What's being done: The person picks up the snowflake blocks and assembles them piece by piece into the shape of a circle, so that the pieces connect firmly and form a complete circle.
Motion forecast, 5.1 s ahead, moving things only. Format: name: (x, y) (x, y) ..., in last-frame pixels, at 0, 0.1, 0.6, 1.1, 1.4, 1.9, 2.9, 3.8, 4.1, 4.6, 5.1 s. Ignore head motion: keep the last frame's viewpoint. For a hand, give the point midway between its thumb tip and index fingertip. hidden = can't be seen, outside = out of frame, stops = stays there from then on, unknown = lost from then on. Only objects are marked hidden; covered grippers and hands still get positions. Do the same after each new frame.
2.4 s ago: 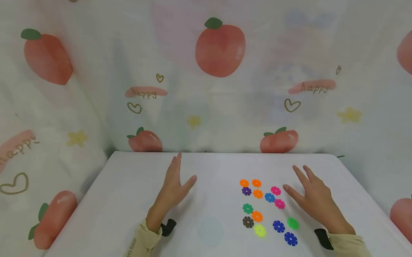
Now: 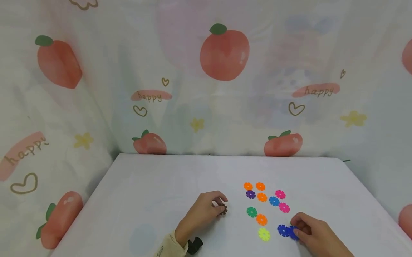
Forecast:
brown snowflake block: (223, 210) (221, 207) (221, 199) (228, 202) (230, 199) (232, 194) (224, 189) (222, 191) stops
dark blue snowflake block: (293, 232) (289, 228) (261, 205) (239, 201) (239, 198) (239, 194) (231, 188) stops
light green snowflake block: (298, 226) (298, 226) (298, 226) (298, 226) (298, 226) (298, 226) (298, 226) (298, 223) (298, 224) (288, 217) (268, 207)
left hand: (233, 205) (229, 203) (228, 201) (236, 202) (237, 199) (237, 196) (232, 191) (230, 194) stops
right hand: (297, 228) (293, 224) (268, 204) (247, 198) (248, 196) (248, 194) (260, 194) (304, 221) (304, 223) (295, 214) (275, 205)

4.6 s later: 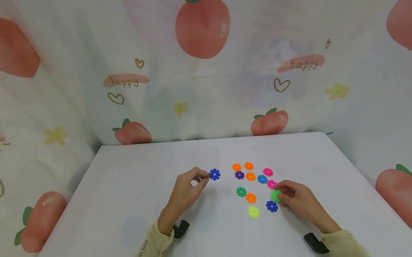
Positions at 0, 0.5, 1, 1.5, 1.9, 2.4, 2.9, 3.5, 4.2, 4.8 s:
dark blue snowflake block: (214, 174) (216, 176) (217, 177) (218, 177) (219, 176) (219, 178) (219, 177) (214, 179) (210, 188) (209, 189)
light green snowflake block: (276, 196) (256, 188) (235, 182) (228, 178) (228, 177) (227, 177) (226, 176) (222, 178) (216, 184) (215, 184)
right hand: (282, 192) (263, 185) (244, 182) (237, 180) (236, 179) (236, 180) (234, 179) (230, 181) (234, 185) (270, 194)

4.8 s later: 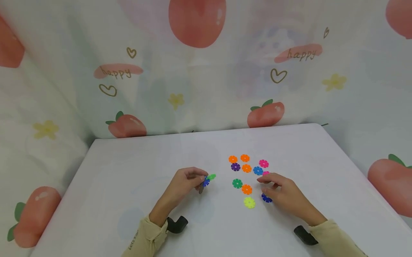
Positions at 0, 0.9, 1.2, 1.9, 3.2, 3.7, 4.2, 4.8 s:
brown snowflake block: hidden hidden hidden hidden (205, 200) (204, 208) stops
dark blue snowflake block: (205, 182) (205, 181) (207, 182) (209, 185) (206, 190) (203, 199) stops
light green snowflake block: (211, 177) (211, 176) (213, 177) (215, 181) (211, 185) (207, 192) stops
dark blue snowflake block: (267, 198) (263, 193) (253, 187) (227, 178) (215, 179) (211, 184) stops
right hand: (266, 186) (269, 191) (258, 186) (235, 175) (224, 176) (219, 179) (231, 181) (253, 195)

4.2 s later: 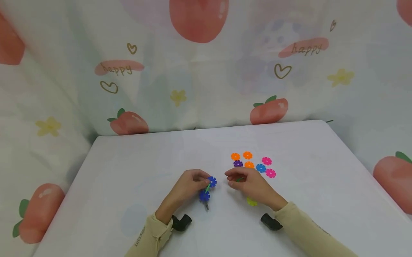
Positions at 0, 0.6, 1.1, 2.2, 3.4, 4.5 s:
brown snowflake block: (207, 205) (207, 205) (207, 206) (207, 206) (206, 197) (212, 198)
dark blue snowflake block: (204, 196) (204, 197) (205, 196) (204, 197) (203, 188) (206, 190)
light green snowflake block: (207, 188) (207, 189) (207, 188) (208, 189) (205, 180) (206, 182)
dark blue snowflake block: (212, 182) (212, 182) (212, 182) (213, 182) (209, 174) (208, 175)
yellow snowflake block: (252, 201) (252, 201) (253, 200) (221, 179) (216, 170) (211, 170)
left hand: (217, 180) (217, 181) (217, 181) (217, 180) (214, 172) (212, 171)
right hand: (234, 179) (256, 193) (259, 197) (230, 178) (223, 170) (258, 186)

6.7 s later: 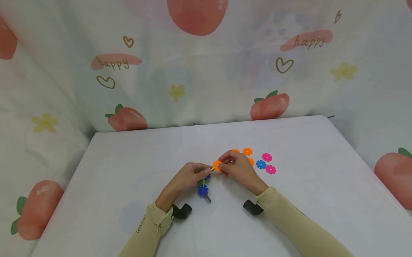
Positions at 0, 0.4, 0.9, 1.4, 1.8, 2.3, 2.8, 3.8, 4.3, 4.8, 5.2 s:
brown snowflake block: (208, 198) (210, 200) (221, 203) (222, 201) (223, 201) (224, 200) (224, 203) (222, 209) (220, 210) (223, 208) (229, 203)
dark blue snowflake block: (203, 191) (204, 192) (213, 198) (213, 198) (214, 198) (215, 198) (215, 200) (213, 205) (212, 207) (214, 205) (220, 203)
light green snowflake block: (204, 183) (205, 184) (210, 192) (208, 192) (209, 191) (210, 191) (211, 193) (209, 198) (208, 199) (209, 198) (214, 197)
dark blue snowflake block: (207, 176) (207, 178) (206, 184) (206, 185) (206, 184) (207, 184) (207, 187) (206, 191) (205, 191) (206, 191) (209, 191)
yellow snowflake block: (212, 170) (212, 171) (208, 177) (207, 176) (207, 176) (207, 176) (208, 178) (207, 182) stops
orange snowflake block: (217, 166) (215, 167) (212, 170) (210, 169) (211, 169) (210, 169) (210, 171) (212, 176) stops
dark green snowflake block: (239, 179) (239, 179) (239, 179) (239, 179) (240, 177) (244, 177) (233, 173) (218, 172) stops
right hand: (226, 164) (224, 165) (220, 166) (237, 170) (248, 178) (251, 177) (241, 173) (225, 172) (223, 173) (230, 168) (251, 164)

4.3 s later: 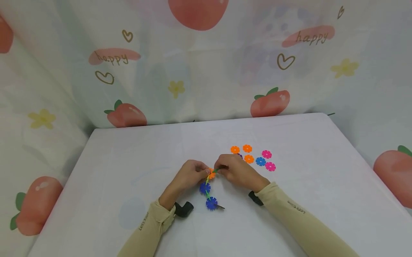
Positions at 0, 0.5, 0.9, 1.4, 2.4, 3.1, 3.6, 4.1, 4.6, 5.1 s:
brown snowflake block: (220, 207) (223, 205) (229, 200) (230, 199) (231, 200) (232, 204) (232, 205) (232, 208) (229, 208) (237, 205)
dark blue snowflake block: (212, 203) (214, 202) (220, 200) (221, 200) (221, 201) (223, 204) (223, 205) (222, 207) (220, 207) (229, 207)
light green snowflake block: (208, 196) (209, 195) (214, 194) (215, 195) (215, 196) (216, 199) (216, 199) (216, 201) (214, 201) (221, 204)
dark blue snowflake block: (205, 188) (206, 188) (208, 188) (209, 190) (209, 192) (210, 193) (211, 194) (211, 195) (209, 195) (214, 199)
yellow snowflake block: (207, 181) (208, 180) (209, 180) (209, 184) (208, 184) (210, 186) (211, 186) (211, 187) (209, 187) (211, 192)
orange snowflake block: (211, 175) (211, 174) (210, 174) (209, 177) (208, 178) (211, 178) (212, 179) (213, 180) (211, 180) (210, 184)
pink snowflake block: (270, 166) (270, 166) (270, 166) (270, 165) (263, 163) (231, 165) (223, 168) (223, 171) (222, 171) (216, 171)
right hand: (223, 171) (230, 165) (251, 161) (273, 164) (268, 159) (239, 162) (230, 165) (231, 168) (228, 168) (224, 168)

